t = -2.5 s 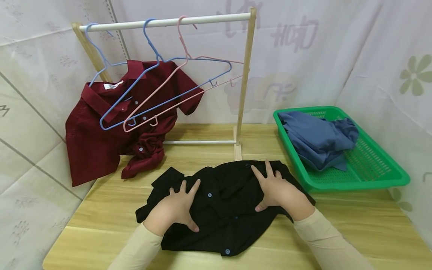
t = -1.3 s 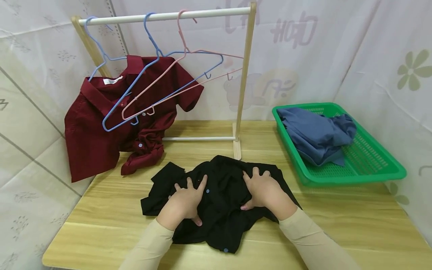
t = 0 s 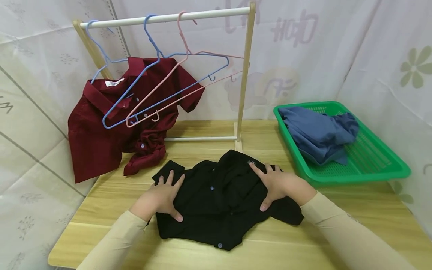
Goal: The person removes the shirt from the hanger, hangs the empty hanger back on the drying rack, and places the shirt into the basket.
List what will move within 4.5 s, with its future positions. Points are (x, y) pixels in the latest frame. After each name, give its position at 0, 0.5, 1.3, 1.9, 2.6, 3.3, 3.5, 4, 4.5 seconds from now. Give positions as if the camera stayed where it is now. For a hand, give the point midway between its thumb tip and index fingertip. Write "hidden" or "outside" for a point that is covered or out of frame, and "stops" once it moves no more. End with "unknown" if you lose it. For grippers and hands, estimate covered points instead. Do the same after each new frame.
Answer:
black shirt: (221, 200) (218, 195) (218, 177) (216, 171) (223, 195) (225, 193) (225, 193) (227, 184) (241, 166)
left hand: (190, 197) (194, 187) (231, 174) (239, 194) (226, 199) (222, 196) (218, 195) (220, 189) (230, 165)
right hand: (263, 187) (256, 188) (225, 180) (234, 180) (233, 200) (236, 196) (238, 198) (245, 185) (257, 158)

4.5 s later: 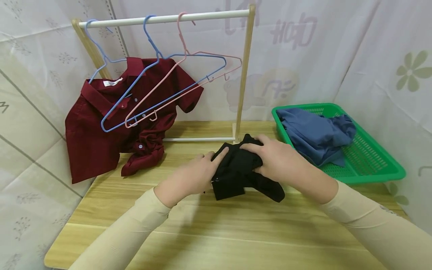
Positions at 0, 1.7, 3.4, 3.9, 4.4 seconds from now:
black shirt: (240, 167) (371, 110) (332, 157) (331, 156) (322, 160)
left hand: (228, 165) (342, 95) (338, 174) (334, 182) (304, 144)
right hand: (256, 159) (390, 71) unknown

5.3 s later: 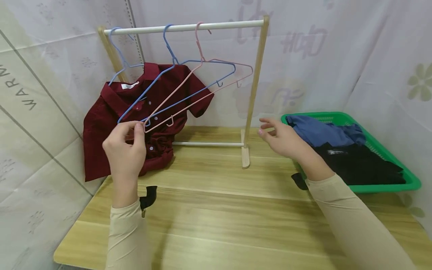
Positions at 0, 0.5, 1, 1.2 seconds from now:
left hand: (147, 123) (100, 106) (98, 101) unknown
right hand: (265, 125) (265, 96) (262, 88) unknown

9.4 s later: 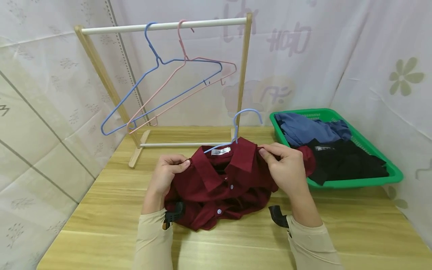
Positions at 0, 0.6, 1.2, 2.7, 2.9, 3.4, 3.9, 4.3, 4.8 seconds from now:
light blue hanger: (234, 151) (243, 154) (252, 154) (246, 151) (242, 150) (235, 156) (239, 159) (234, 157) (221, 155)
left hand: (197, 165) (203, 164) (186, 160) (184, 156) (171, 152) (198, 163) (199, 162) (191, 162) (174, 162)
right hand: (267, 148) (274, 150) (286, 152) (268, 148) (267, 142) (251, 149) (255, 154) (256, 153) (259, 153)

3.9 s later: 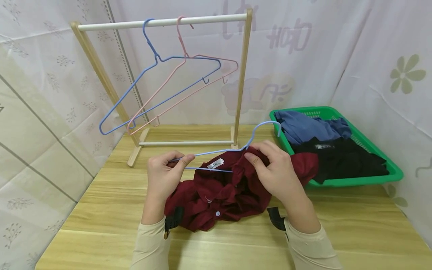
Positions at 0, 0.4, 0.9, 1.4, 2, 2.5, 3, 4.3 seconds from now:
light blue hanger: (239, 157) (234, 155) (220, 154) (204, 152) (174, 144) (153, 134) (140, 121) (55, 80)
left hand: (198, 161) (191, 161) (174, 161) (161, 161) (134, 161) (119, 161) (101, 156) (13, 120)
right hand: (255, 153) (256, 151) (260, 152) (265, 151) (281, 148) (273, 154) (268, 134) (246, 90)

